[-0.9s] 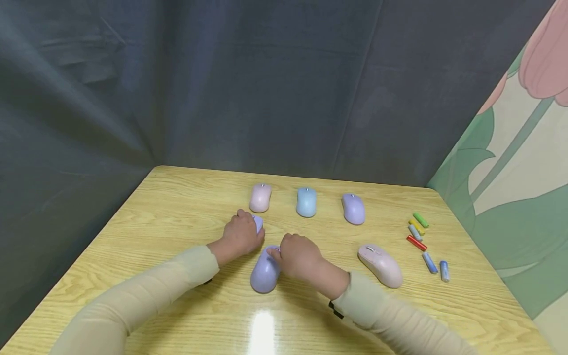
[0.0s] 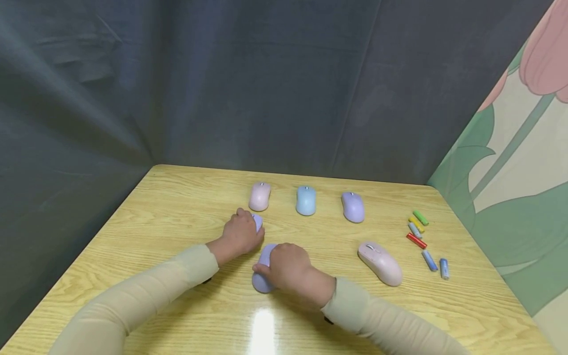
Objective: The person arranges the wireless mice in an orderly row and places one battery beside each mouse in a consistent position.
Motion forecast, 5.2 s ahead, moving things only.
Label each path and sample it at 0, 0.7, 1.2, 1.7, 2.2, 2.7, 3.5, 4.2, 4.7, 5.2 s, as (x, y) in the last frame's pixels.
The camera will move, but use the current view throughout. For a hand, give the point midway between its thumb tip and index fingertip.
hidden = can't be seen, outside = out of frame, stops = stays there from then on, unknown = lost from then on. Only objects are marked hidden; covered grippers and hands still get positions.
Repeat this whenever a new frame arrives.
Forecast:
purple wireless mouse: (265, 268) (271, 270) (272, 266) (274, 264) (284, 251) (301, 236) stops
right hand: (274, 270) (279, 272) (277, 266) (284, 263) (294, 252) (308, 236) (312, 233) stops

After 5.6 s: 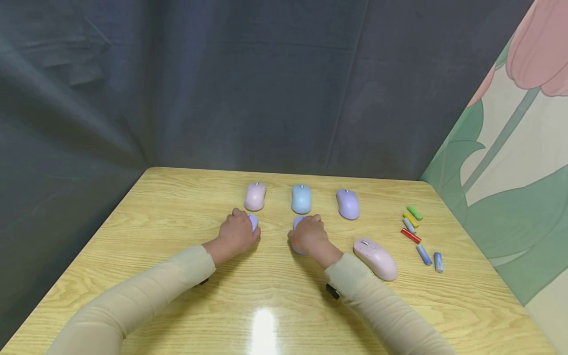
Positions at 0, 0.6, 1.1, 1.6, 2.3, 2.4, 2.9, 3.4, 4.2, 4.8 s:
right hand: (308, 229) (306, 225) (312, 222) (326, 219) (345, 225) (348, 227) (363, 239) (370, 248) stops

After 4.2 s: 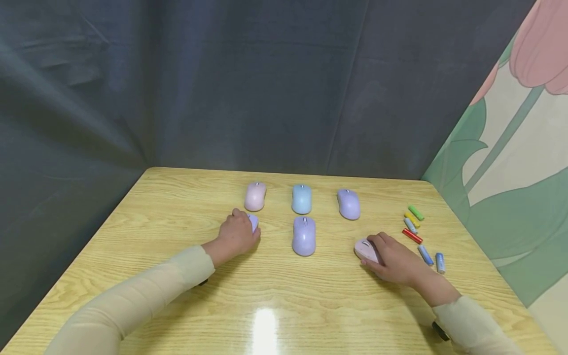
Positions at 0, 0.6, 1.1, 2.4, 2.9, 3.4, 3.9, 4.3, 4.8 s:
pink wireless mouse: (373, 257) (372, 257) (368, 249) (361, 241) stops
right hand: (371, 251) (372, 251) (371, 242) (368, 231) stops

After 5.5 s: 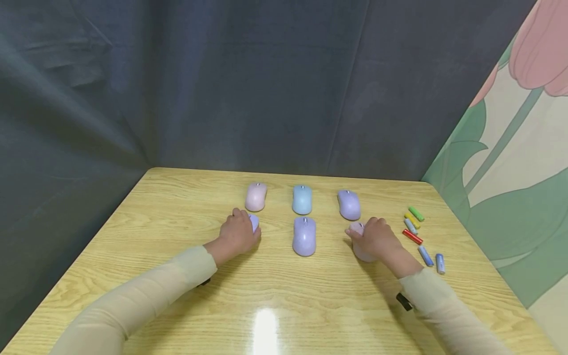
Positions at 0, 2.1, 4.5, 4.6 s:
blue battery: (440, 263) (440, 263) (440, 245) (438, 244)

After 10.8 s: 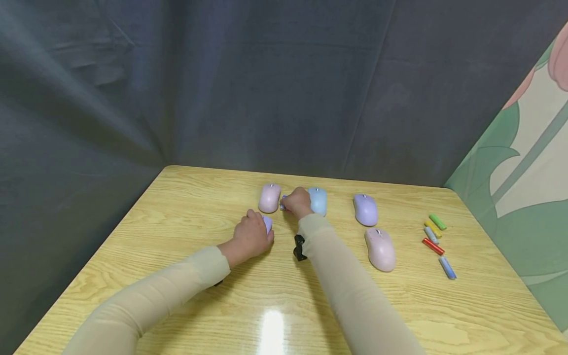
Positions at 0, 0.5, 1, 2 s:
right hand: (291, 203) (291, 202) (290, 202) (295, 185)

